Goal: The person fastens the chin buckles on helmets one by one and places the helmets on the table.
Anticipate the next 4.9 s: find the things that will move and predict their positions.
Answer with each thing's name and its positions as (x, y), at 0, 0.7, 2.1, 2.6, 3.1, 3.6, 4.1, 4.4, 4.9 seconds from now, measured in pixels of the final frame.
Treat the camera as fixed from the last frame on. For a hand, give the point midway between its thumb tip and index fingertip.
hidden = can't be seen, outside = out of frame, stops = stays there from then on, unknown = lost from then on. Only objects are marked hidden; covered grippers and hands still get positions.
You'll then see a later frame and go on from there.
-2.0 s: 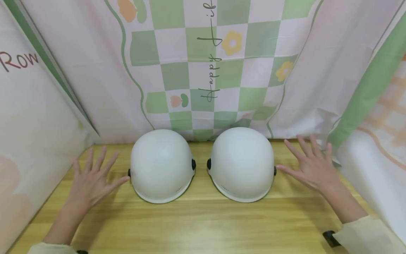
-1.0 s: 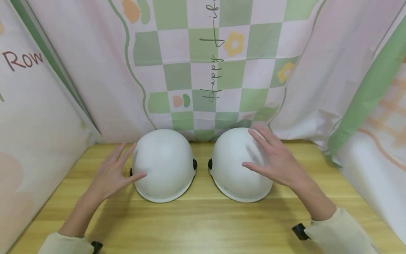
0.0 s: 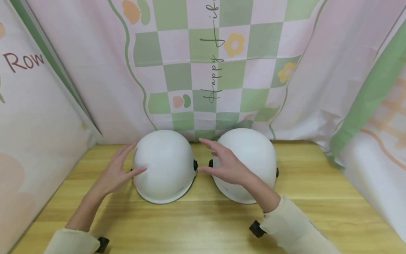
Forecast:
white helmet with chin strap: (164, 167) (164, 166) (163, 166) (159, 165) (159, 163) (159, 160) (157, 157) stops
left hand: (149, 155) (148, 153) (147, 155) (141, 155) (141, 153) (141, 153) (144, 151) (152, 149) (153, 148)
right hand: (207, 153) (194, 156) (193, 157) (191, 154) (193, 148) (196, 142) (195, 134) stops

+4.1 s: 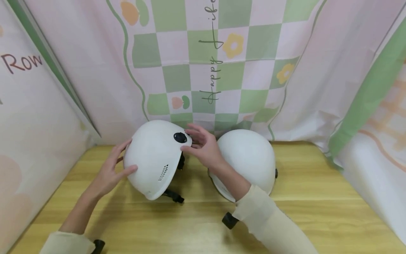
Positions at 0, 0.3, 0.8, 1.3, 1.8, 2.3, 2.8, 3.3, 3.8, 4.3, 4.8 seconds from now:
white helmet with chin strap: (156, 159) (156, 158) (155, 158) (147, 158) (143, 158) (143, 163) (139, 161) (138, 159) (138, 159) (137, 163) (148, 165)
left hand: (143, 153) (151, 150) (152, 149) (140, 148) (129, 150) (127, 146) (117, 146) (112, 147) (112, 149) (112, 158) (126, 163)
right hand: (194, 136) (191, 137) (191, 137) (189, 140) (192, 144) (192, 155) (190, 172) (191, 186) (195, 179) (196, 160) (192, 152)

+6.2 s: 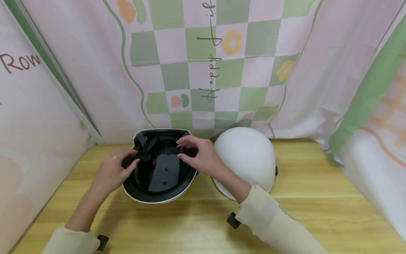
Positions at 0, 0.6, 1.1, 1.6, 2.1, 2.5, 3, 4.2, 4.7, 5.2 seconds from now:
left hand: (146, 156) (159, 158) (161, 163) (156, 160) (152, 161) (151, 160) (155, 160) stops
right hand: (186, 150) (179, 158) (176, 160) (177, 159) (177, 156) (176, 156) (173, 157) (170, 157) (171, 155) (171, 154)

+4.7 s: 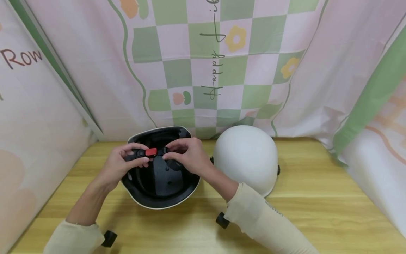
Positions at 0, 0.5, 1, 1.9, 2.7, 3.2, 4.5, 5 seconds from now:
left hand: (158, 155) (158, 156) (158, 156) (156, 157) (158, 158) (157, 157) (136, 146) (140, 147)
right hand: (173, 152) (173, 151) (173, 152) (171, 153) (168, 154) (168, 154) (195, 136) (199, 141)

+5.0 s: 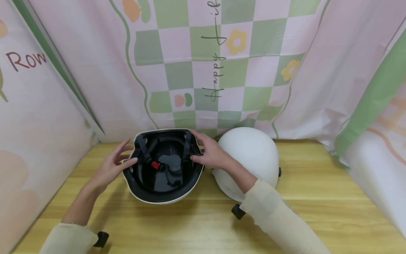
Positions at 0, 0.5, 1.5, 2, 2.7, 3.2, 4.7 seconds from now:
white helmet with chin strap: (164, 167) (162, 169) (159, 170) (155, 168) (155, 167) (155, 167) (158, 168)
left hand: (141, 149) (143, 149) (135, 148) (129, 148) (129, 151) (133, 151) (138, 153)
right hand: (200, 142) (200, 146) (203, 158) (200, 161) (199, 165) (199, 170) (197, 167)

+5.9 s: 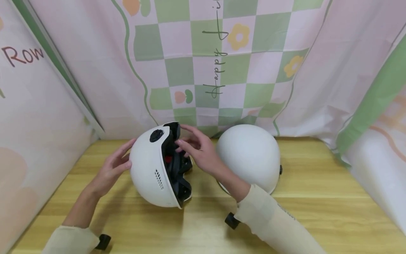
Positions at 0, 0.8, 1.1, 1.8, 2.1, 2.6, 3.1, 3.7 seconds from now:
white helmet with chin strap: (160, 166) (163, 166) (163, 166) (165, 164) (167, 164) (166, 164) (168, 164) (171, 167)
left hand: (143, 150) (145, 151) (146, 152) (149, 155) (148, 156) (145, 157) (147, 156) (149, 160)
right hand: (188, 135) (171, 135) (172, 135) (191, 129) (199, 129) (202, 131) (206, 133) (209, 142)

